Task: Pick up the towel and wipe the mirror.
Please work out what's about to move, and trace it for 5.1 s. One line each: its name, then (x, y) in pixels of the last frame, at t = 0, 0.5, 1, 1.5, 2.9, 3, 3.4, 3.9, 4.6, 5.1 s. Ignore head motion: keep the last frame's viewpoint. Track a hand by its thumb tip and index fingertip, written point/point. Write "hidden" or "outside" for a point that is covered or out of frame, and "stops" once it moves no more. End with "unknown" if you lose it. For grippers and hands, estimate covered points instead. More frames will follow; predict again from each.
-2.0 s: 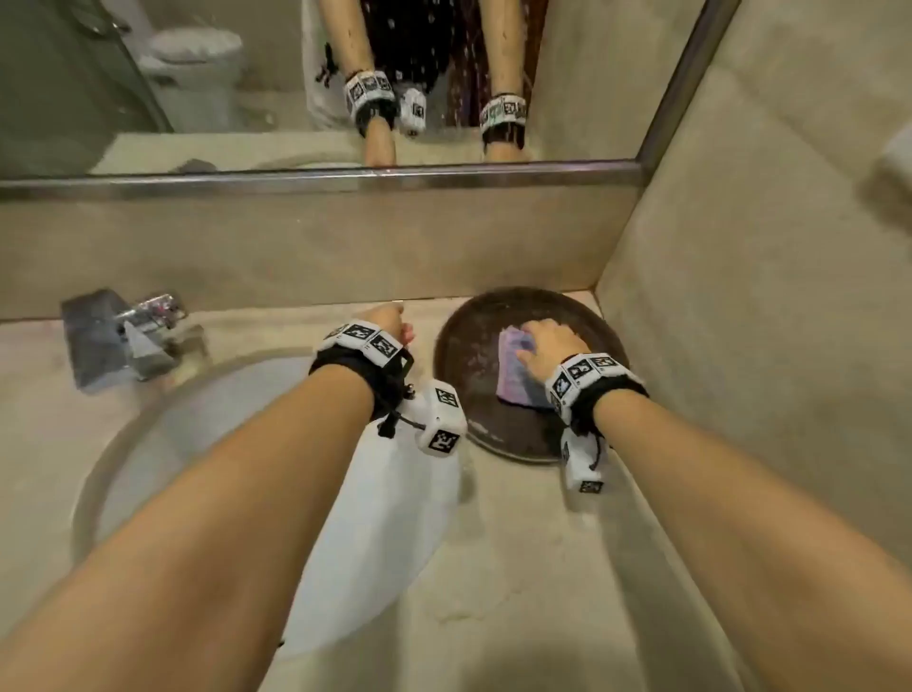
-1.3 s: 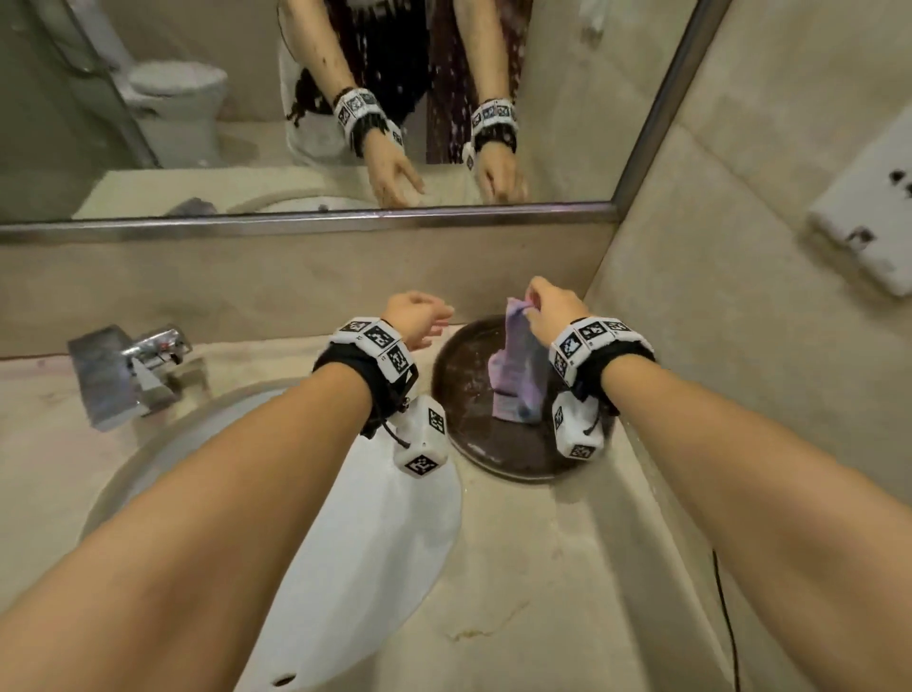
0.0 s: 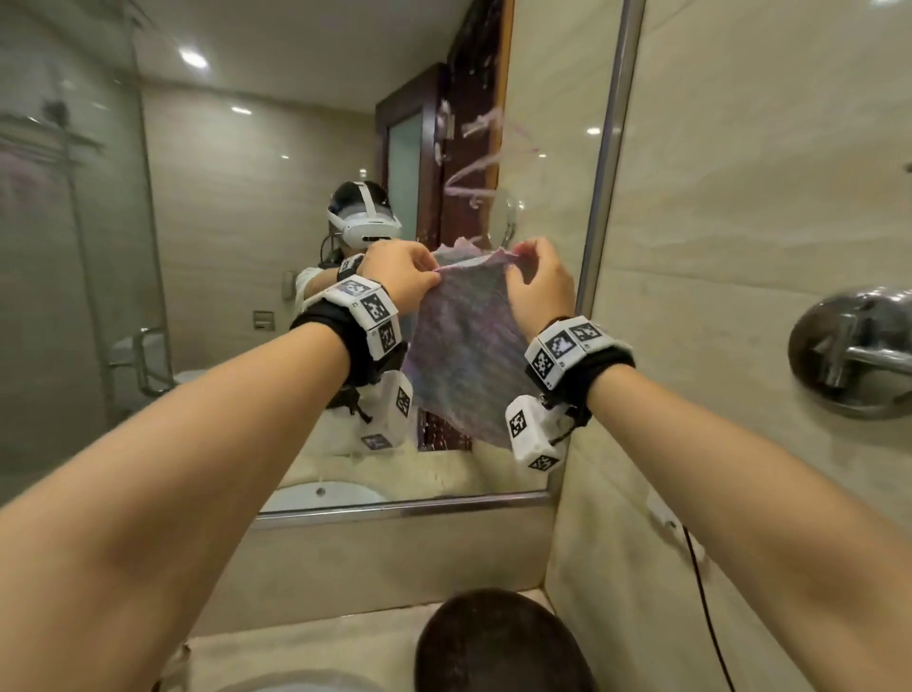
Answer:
purple-gray towel: (470, 347) (461, 246) (454, 204) (442, 186) (436, 225) (441, 237) (504, 242) (476, 210) (491, 218) (515, 293)
left hand: (438, 271)/(441, 271) (415, 158)/(419, 159) (427, 153)/(429, 109) (371, 146)/(353, 109) (369, 169)/(355, 130) (373, 182)/(357, 143) (380, 215)/(367, 178) (379, 230)/(375, 196) (379, 249)/(378, 207) (392, 260)/(387, 219)
right hand: (509, 265)/(510, 254) (483, 219)/(486, 172) (453, 141)/(480, 105) (406, 131)/(437, 78) (404, 199)/(407, 141) (413, 213)/(419, 155) (488, 201)/(520, 156) (431, 180)/(452, 117) (480, 169)/(521, 127) (489, 258)/(523, 211)

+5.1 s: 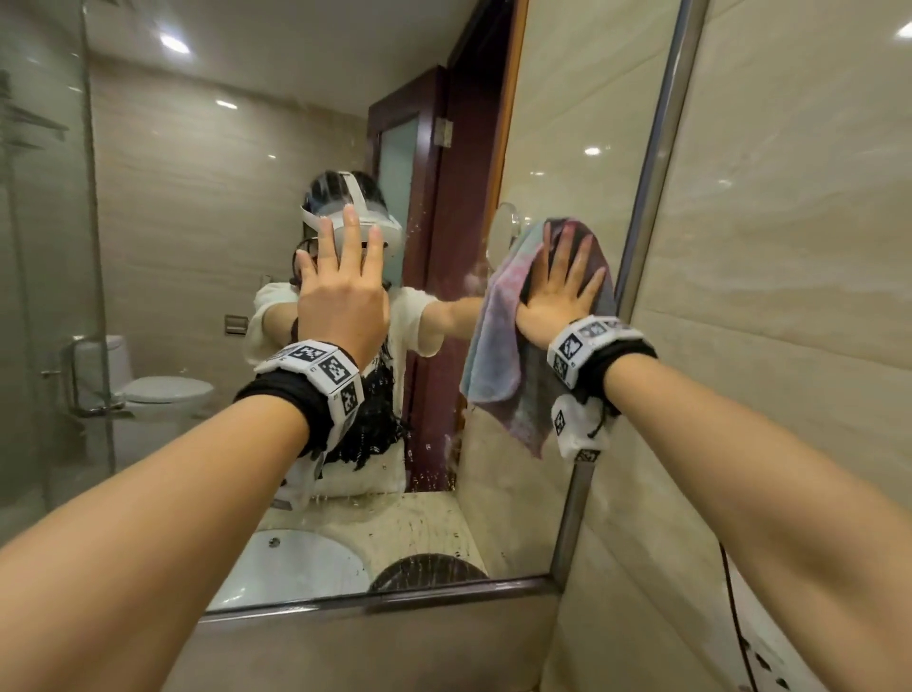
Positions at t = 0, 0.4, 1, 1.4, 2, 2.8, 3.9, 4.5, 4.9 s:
purple-gray towel: (527, 334) (457, 288) (530, 358) (507, 355) (448, 394) (442, 381) (472, 389) (466, 390) (540, 421)
left hand: (369, 285)/(365, 231) (369, 285)/(368, 240) (363, 302)/(369, 260) (359, 313)/(368, 272) (352, 352)/(363, 319) (352, 353)/(362, 322) (381, 353)/(361, 321) stops
right hand: (496, 288)/(543, 231) (417, 272)/(424, 189) (525, 311)/(576, 264) (469, 316)/(512, 259) (408, 386)/(397, 325) (408, 373)/(399, 313) (446, 377)/(426, 319) (418, 350)/(445, 298) (514, 364)/(555, 330)

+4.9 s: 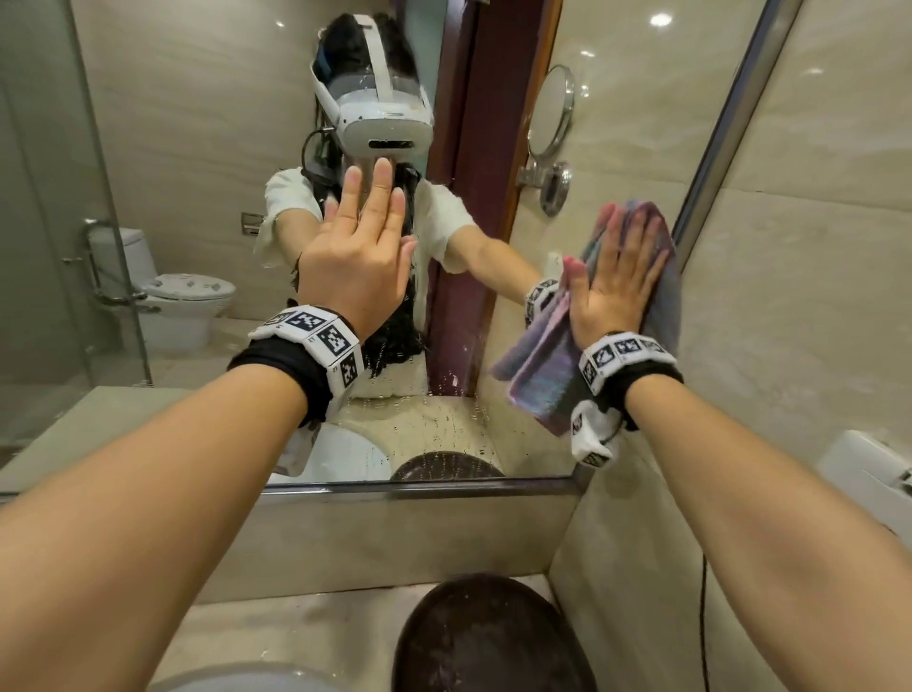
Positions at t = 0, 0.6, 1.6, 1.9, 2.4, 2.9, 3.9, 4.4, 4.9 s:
purple-gray towel: (584, 322) (483, 305) (507, 441) (442, 415) (495, 516) (525, 561) (542, 549) (500, 524) (498, 533)
left hand: (406, 233)/(391, 190) (357, 352)/(363, 304) (346, 422)/(341, 374) (329, 438)/(339, 383) (379, 482)/(371, 429) (437, 498)/(435, 449) (428, 513)/(433, 458) (404, 497)/(402, 442) (395, 503)/(396, 448)
right hand: (563, 255)/(615, 217) (424, 261)/(450, 203) (459, 401)/(493, 373) (390, 418)/(392, 366) (469, 516)/(448, 479) (513, 524)/(504, 499) (550, 482)/(571, 452) (499, 504)/(523, 456) (492, 525)/(482, 478)

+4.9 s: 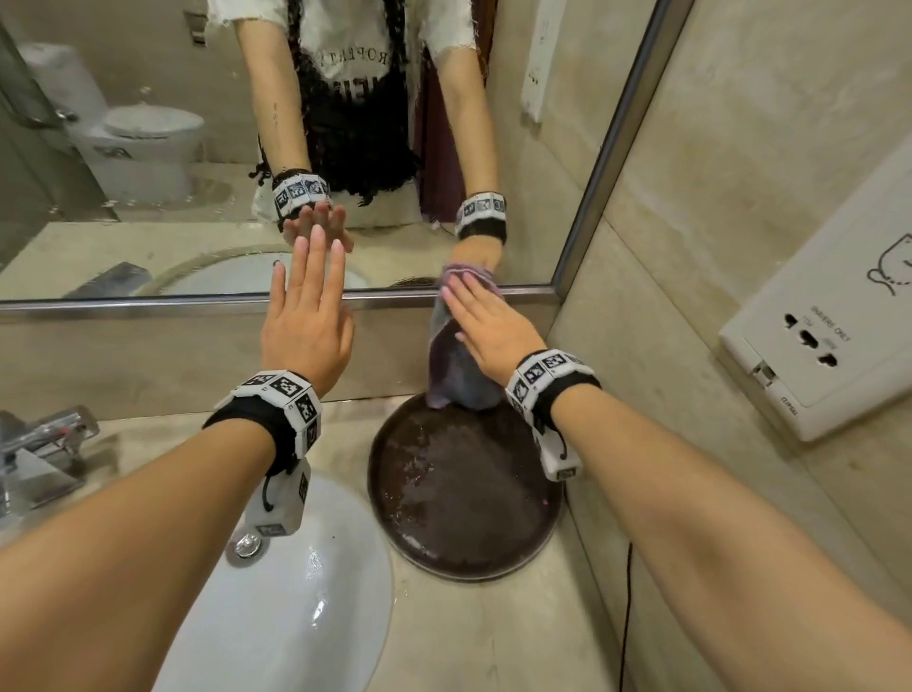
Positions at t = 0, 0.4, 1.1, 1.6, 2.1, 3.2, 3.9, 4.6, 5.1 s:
purple-gray towel: (465, 340) (510, 346) (343, 301) (268, 345) (249, 236) (70, 199) outside outside outside
left hand: (343, 307)/(332, 245) (358, 320)/(356, 256) (207, 357)/(184, 291) (52, 408)/(6, 334) (68, 334)/(15, 261) outside outside outside unknown
right hand: (458, 332)/(447, 285) (504, 327)/(532, 281) (335, 350)/(318, 295) (258, 330)/(230, 264) (205, 245)/(182, 130) (6, 187)/outside outside outside outside

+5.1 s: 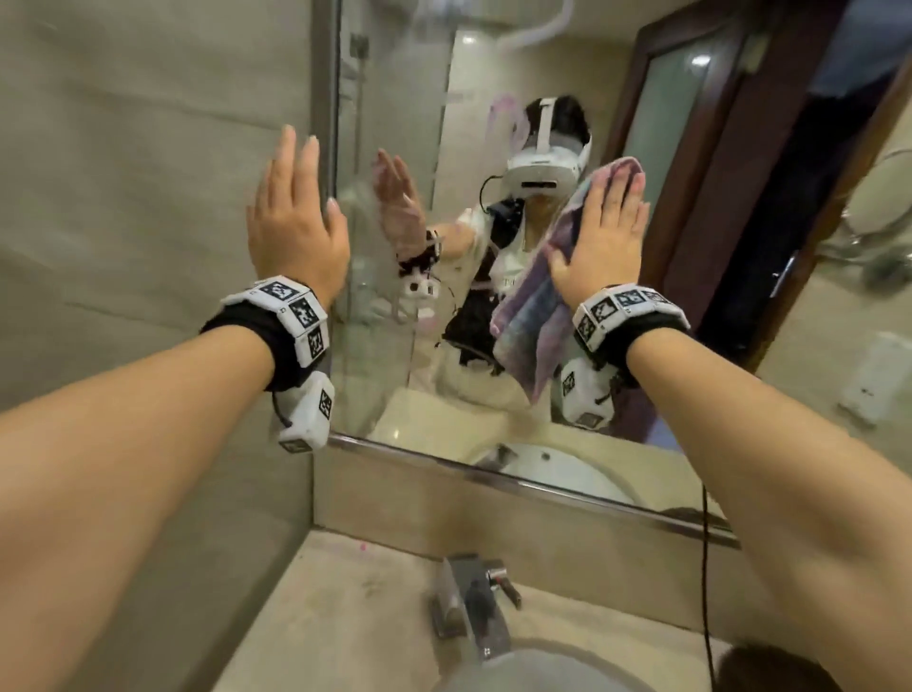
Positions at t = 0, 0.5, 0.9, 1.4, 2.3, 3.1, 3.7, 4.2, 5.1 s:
purple-gray towel: (556, 285) (582, 132) (521, 12) (425, 76) (394, 74) (427, 144) (470, 233) (476, 283) (516, 340)
left hand: (329, 204)/(306, 139) (265, 15)/outside (281, 39)/outside (276, 43)/outside (276, 50)/outside (292, 168)/(275, 115) (304, 248)/(295, 206) (309, 271)/(302, 231) (312, 285)/(305, 248)
right hand: (545, 247)/(603, 175) (575, 35)/outside outside (358, 26)/outside (339, 7)/outside (373, 112)/(379, 38) (447, 169)/(457, 102) (455, 225)/(493, 179) (495, 307)/(493, 259)

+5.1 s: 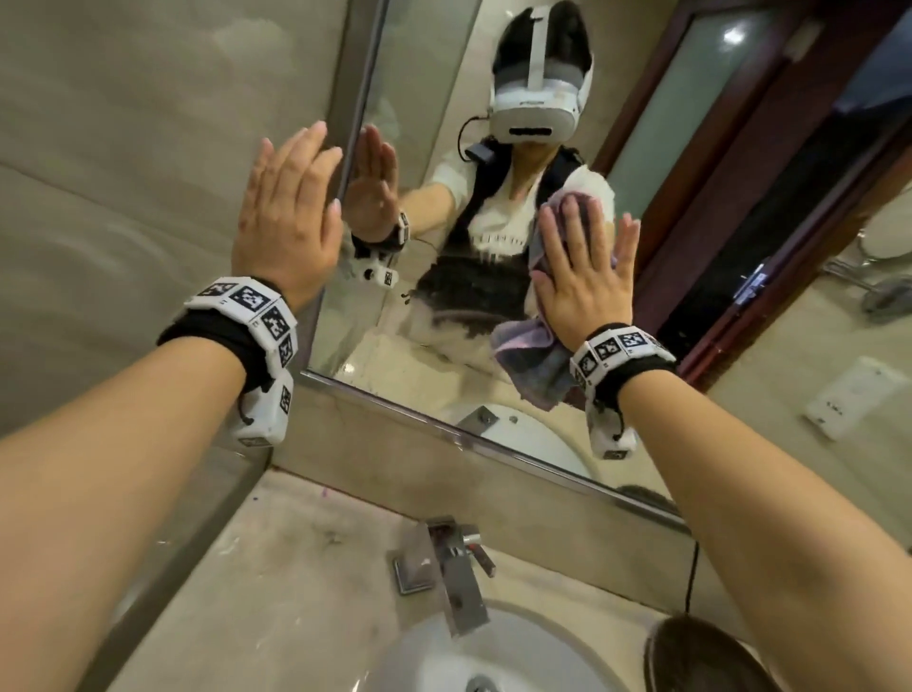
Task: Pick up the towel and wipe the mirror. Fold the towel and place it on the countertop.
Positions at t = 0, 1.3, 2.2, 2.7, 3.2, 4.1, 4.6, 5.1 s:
purple-gray towel: (553, 311) (340, 439) (462, 487) (549, 470) (532, 444) (550, 462) (658, 332) (541, 342)
left hand: (328, 195)/(325, 143) (303, 307)/(307, 264) (325, 426)/(331, 389) (513, 474)/(487, 421) (537, 427)/(539, 412) (538, 379)/(538, 406) (631, 269)/(631, 240) (464, 248)/(446, 217)
right hand: (536, 267)/(547, 210) (335, 424)/(315, 378) (485, 494)/(465, 455) (556, 397)/(535, 369) (579, 419)/(577, 414) (604, 394)/(602, 409) (675, 293)/(719, 244) (522, 325)/(511, 296)

